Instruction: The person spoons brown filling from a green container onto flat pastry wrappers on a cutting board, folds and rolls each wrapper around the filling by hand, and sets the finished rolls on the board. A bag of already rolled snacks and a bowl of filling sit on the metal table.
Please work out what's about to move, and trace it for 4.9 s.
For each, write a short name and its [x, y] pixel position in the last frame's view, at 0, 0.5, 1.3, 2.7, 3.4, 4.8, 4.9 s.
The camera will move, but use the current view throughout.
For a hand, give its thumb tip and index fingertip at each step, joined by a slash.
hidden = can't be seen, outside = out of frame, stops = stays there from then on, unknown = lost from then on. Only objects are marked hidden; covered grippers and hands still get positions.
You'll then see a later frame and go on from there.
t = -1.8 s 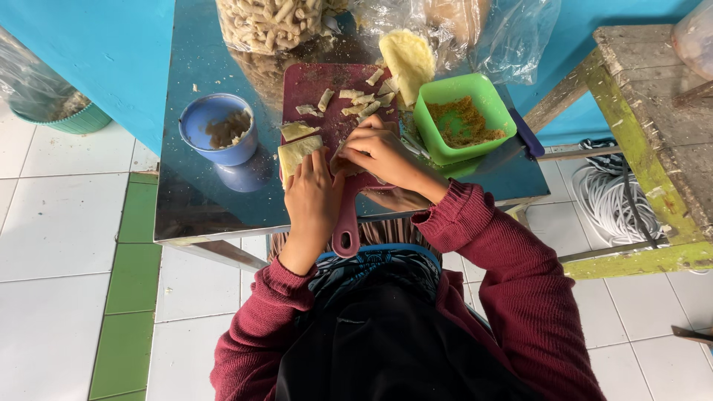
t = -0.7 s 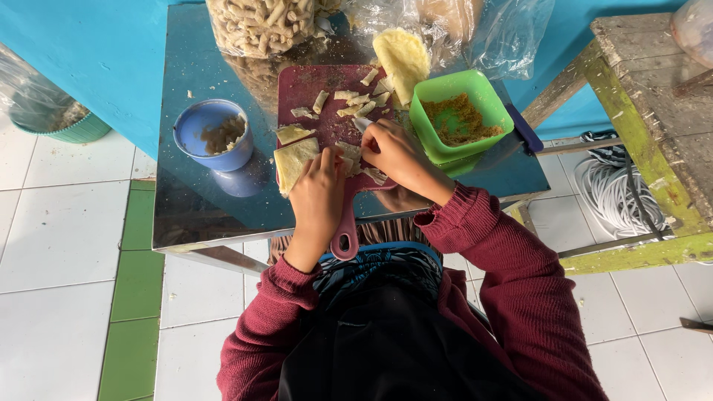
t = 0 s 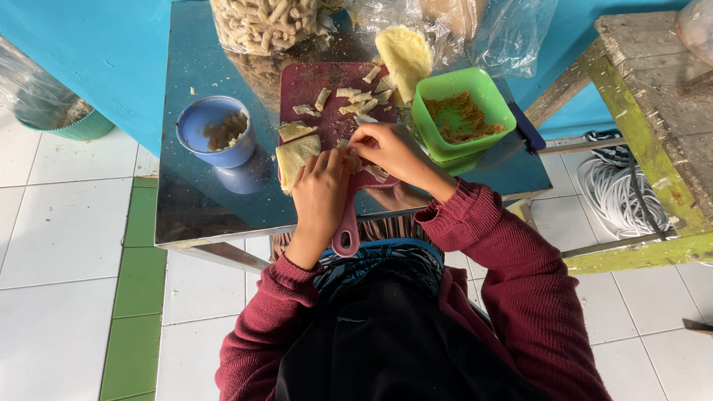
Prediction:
left hand: [347, 162]/[342, 156] [349, 178]/[344, 164] [349, 168]/[353, 149] [345, 175]/[342, 163] [351, 166]/[338, 156] [341, 150]/[337, 149] [341, 151]/[337, 146]
right hand: [353, 148]/[352, 144] [368, 153]/[354, 151] [372, 173]/[375, 165] [369, 155]/[356, 151] [356, 156]/[353, 149] [352, 150]/[354, 146] [351, 150]/[353, 145]

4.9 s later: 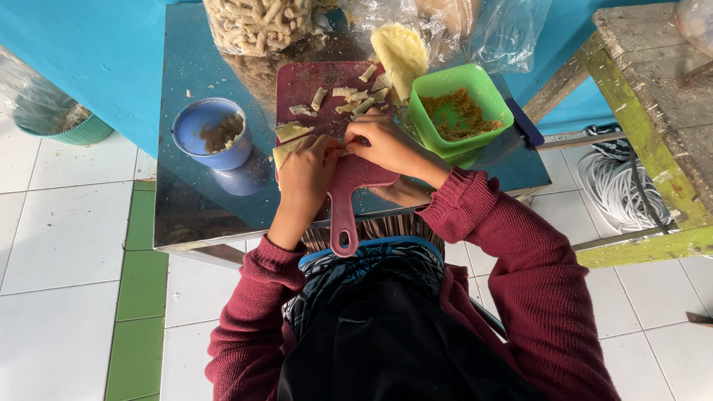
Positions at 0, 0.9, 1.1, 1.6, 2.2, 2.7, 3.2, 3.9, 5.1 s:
small pastry wrapper: [341, 146] [339, 142] [337, 141] [336, 140] [333, 139] [336, 136] [343, 122] [353, 101] [353, 101]
small pastry wrapper: hidden hidden hidden hidden [303, 157] [301, 158] [303, 157] [340, 144] [355, 159]
white plastic spoon: hidden hidden hidden hidden hidden hidden hidden [376, 118] [366, 141]
left hand: [339, 150]/[335, 146] [339, 149]/[331, 147] [337, 148]/[332, 145] [330, 146]/[326, 144] [282, 166]/[287, 144] [290, 166]/[277, 158] [290, 163]/[283, 154] [333, 144]/[320, 127] [345, 186]/[352, 168]
right hand: [350, 149]/[352, 145] [348, 150]/[348, 141] [344, 146]/[343, 137] [350, 148]/[349, 144] [345, 139]/[338, 135] [337, 136]/[338, 134] [349, 110]/[347, 110] [387, 123]/[384, 113] [373, 150]/[364, 149]

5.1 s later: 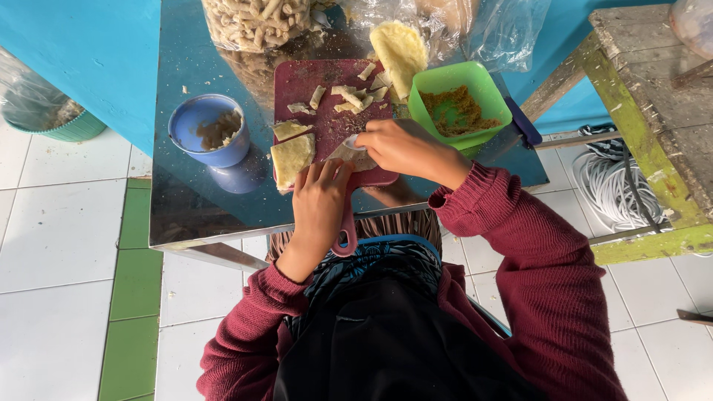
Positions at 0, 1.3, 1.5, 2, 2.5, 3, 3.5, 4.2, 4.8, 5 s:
white plastic spoon: [365, 139] [366, 121] [364, 117] [373, 124] stops
left hand: [343, 184]/[349, 166] [341, 182]/[348, 167] [341, 180]/[348, 162] [342, 184]/[349, 165] [341, 183]/[345, 162] [334, 168]/[319, 162] [332, 171]/[314, 164] [329, 167]/[313, 165] [338, 153]/[327, 160] [342, 153]/[335, 152]
right hand: [371, 148]/[361, 147] [381, 127]/[365, 113] [380, 127]/[365, 110] [428, 90]/[431, 90] [432, 126]/[429, 116] [445, 101]/[445, 103] [355, 155]/[357, 151] [356, 160]/[356, 156] [366, 151]/[371, 148] [377, 154]/[383, 153]

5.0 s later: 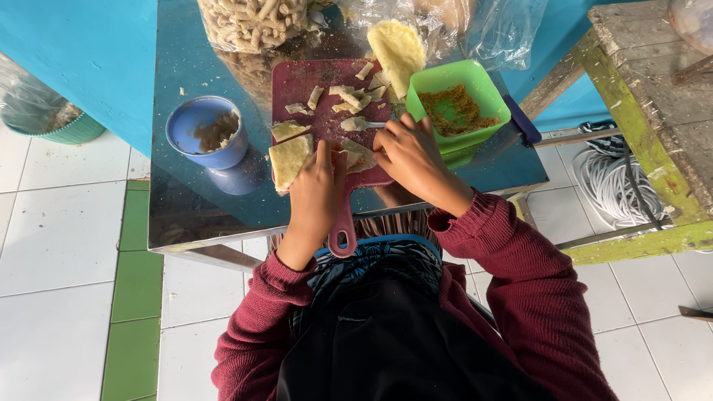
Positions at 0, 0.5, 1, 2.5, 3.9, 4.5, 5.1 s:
small pastry wrapper: [355, 157] [354, 154] [354, 154] [349, 154] [346, 149] [344, 148] [344, 154]
left hand: [341, 153]/[334, 152] [350, 163]/[351, 159] [349, 165]/[350, 160] [342, 161]/[336, 159] [343, 154]/[339, 154] [339, 155]/[336, 150] [339, 162]/[337, 159]
right hand: [376, 154]/[382, 152] [371, 155]/[377, 149] [368, 153]/[374, 147] [358, 176]/[358, 162] [354, 160]/[356, 154] [359, 159]/[357, 152] [353, 172]/[354, 161]

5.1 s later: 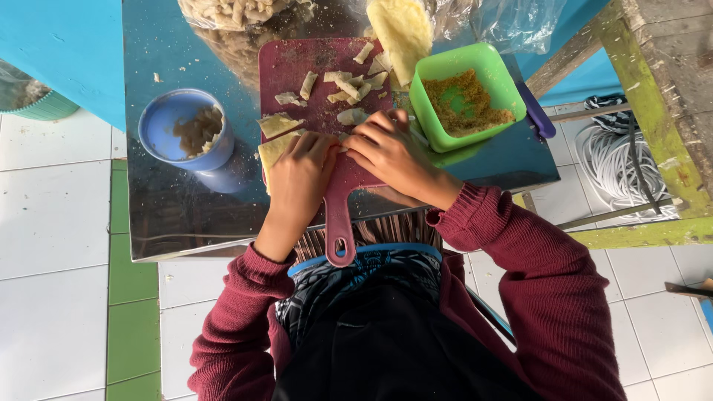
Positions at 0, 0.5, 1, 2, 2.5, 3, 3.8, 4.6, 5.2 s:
small pastry wrapper: [341, 141] [344, 146] [341, 155] [349, 135] [351, 139] [350, 64] [348, 69] stops
small pastry wrapper: hidden hidden hidden [295, 159] [298, 150] [296, 151] [357, 157] stops
white plastic spoon: [367, 116] [367, 116] [367, 116] [367, 116] [367, 116] [367, 116] [368, 113] [361, 134] [364, 108]
left hand: [335, 148]/[333, 145] [336, 177]/[340, 152] [330, 184]/[327, 152] [300, 190]/[285, 168] [297, 166]/[291, 153] [293, 164]/[289, 163] [344, 173]/[342, 166] [339, 176]/[341, 168] [339, 174]/[337, 161]
right hand: [350, 157]/[352, 146] [358, 162]/[352, 151] [365, 183]/[352, 161] [367, 135]/[350, 133] [370, 136]/[352, 131] [359, 68]/[362, 63] [375, 118]/[369, 109] [369, 164]/[363, 129] [381, 121]/[368, 111]

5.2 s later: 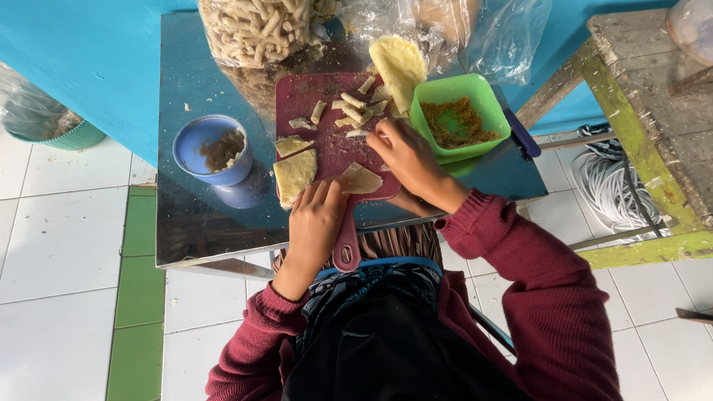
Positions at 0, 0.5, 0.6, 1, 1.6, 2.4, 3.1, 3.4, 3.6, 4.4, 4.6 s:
left hand: [345, 195]/[342, 182] [341, 194]/[328, 182] [343, 195]/[330, 183] [343, 193]/[330, 184] [342, 188]/[330, 173] [358, 189]/[335, 167] [341, 183]/[328, 168] [340, 176]/[329, 161] [343, 172]/[336, 165] [357, 179]/[344, 158] [357, 181]/[350, 166]
right hand: [383, 147]/[372, 138] [442, 107]/[446, 114] [439, 122]/[429, 104] [434, 139]/[428, 127] [447, 112]/[446, 107] [364, 184]/[358, 176] [360, 182]/[360, 175] [374, 174]/[380, 170] [375, 174]/[380, 166] [366, 172]/[363, 166] [365, 175]/[363, 169]

